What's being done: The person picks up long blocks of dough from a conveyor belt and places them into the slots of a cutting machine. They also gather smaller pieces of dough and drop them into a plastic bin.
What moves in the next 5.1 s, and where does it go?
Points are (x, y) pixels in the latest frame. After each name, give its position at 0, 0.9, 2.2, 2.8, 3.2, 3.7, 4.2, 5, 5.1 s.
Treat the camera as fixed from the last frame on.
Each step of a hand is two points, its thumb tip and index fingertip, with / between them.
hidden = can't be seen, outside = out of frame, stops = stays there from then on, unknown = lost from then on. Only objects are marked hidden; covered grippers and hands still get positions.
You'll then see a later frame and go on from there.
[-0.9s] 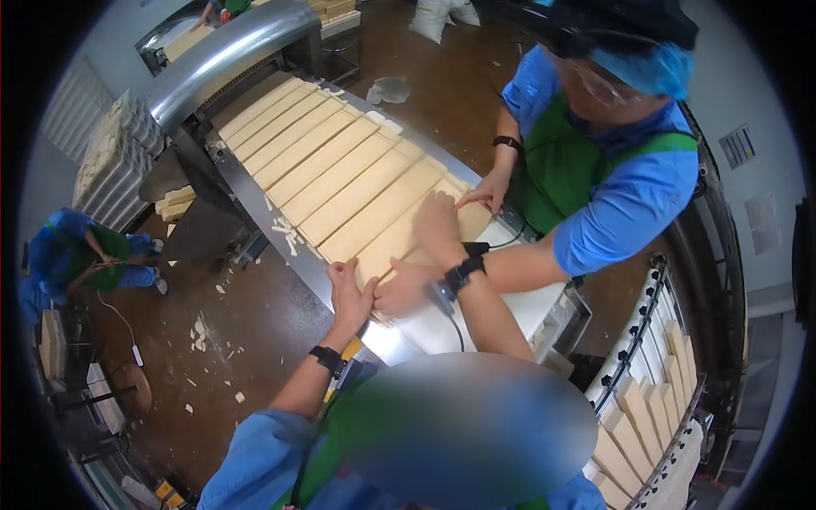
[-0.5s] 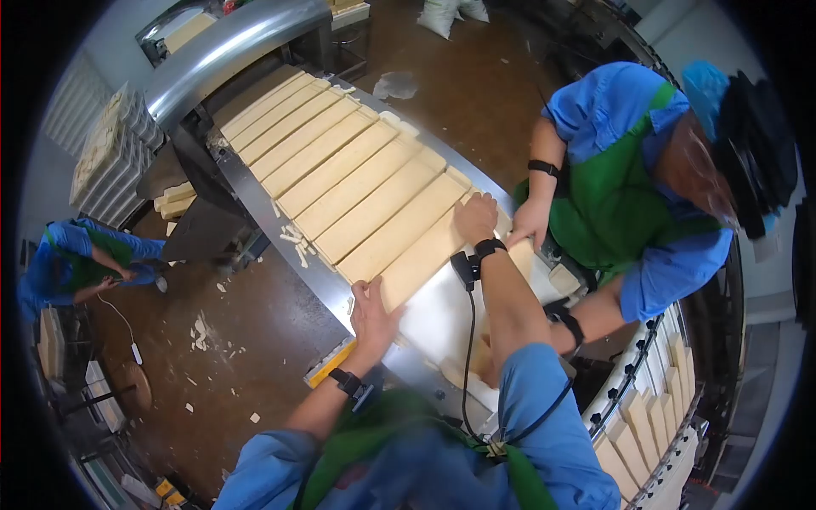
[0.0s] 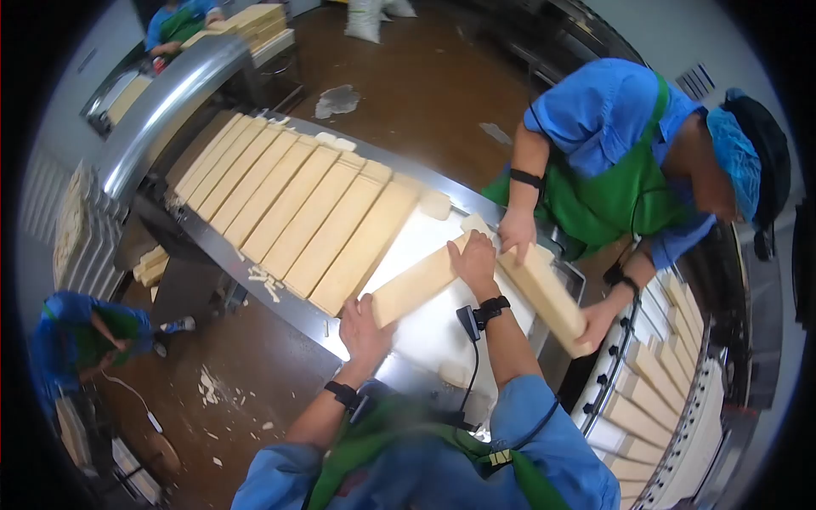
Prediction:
long dough block: (421, 280) (570, 391) (625, 447) stops
long dough block: (334, 233) (334, 233) (334, 233) (334, 233) (380, 255) (413, 272) (457, 322) (593, 463) (594, 464)
small dough piece: hidden (617, 405) (584, 405) hidden hidden hidden hidden hidden hidden
left hand: (394, 326)/(369, 296) (529, 391)/(552, 365) (573, 408)/(588, 393) (350, 324)/(324, 308) (364, 313)/(333, 289) (378, 318)/(355, 288) (422, 351)/(427, 315) (598, 470)/(612, 455) (597, 469)/(610, 456)
right hand: (449, 244)/(469, 236) (606, 397)/(614, 399) (597, 429)/(619, 426) (400, 283)/(407, 248) (403, 207)/(416, 197) (447, 235)/(462, 231) (521, 331)/(537, 331) (616, 462)/(620, 466) (614, 463)/(623, 468)

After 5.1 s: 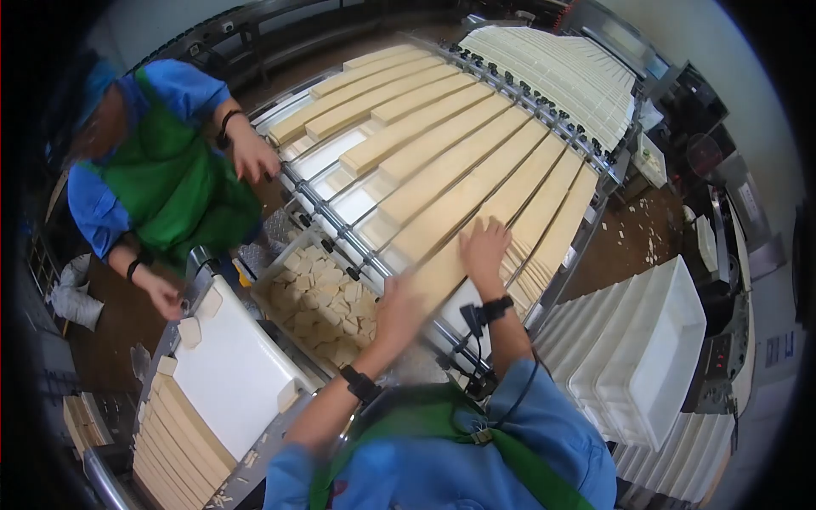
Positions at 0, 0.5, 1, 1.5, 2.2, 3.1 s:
long dough block: (442, 272) (462, 253) (463, 251) (469, 254) (465, 258) (442, 211)
small dough piece: (288, 395) (288, 395) (288, 395) (288, 395) (276, 382) (285, 370)
left hand: (419, 294)/(410, 268) (388, 311)/(397, 275) (323, 380)/(319, 360) (314, 398)/(317, 383) (314, 388)/(307, 371) (302, 388)/(300, 375)
right hand: (462, 234)/(480, 218) (417, 306)/(418, 275) (417, 307)/(400, 292) (411, 309)/(407, 298) (411, 308)/(424, 281) (385, 251)/(392, 228)

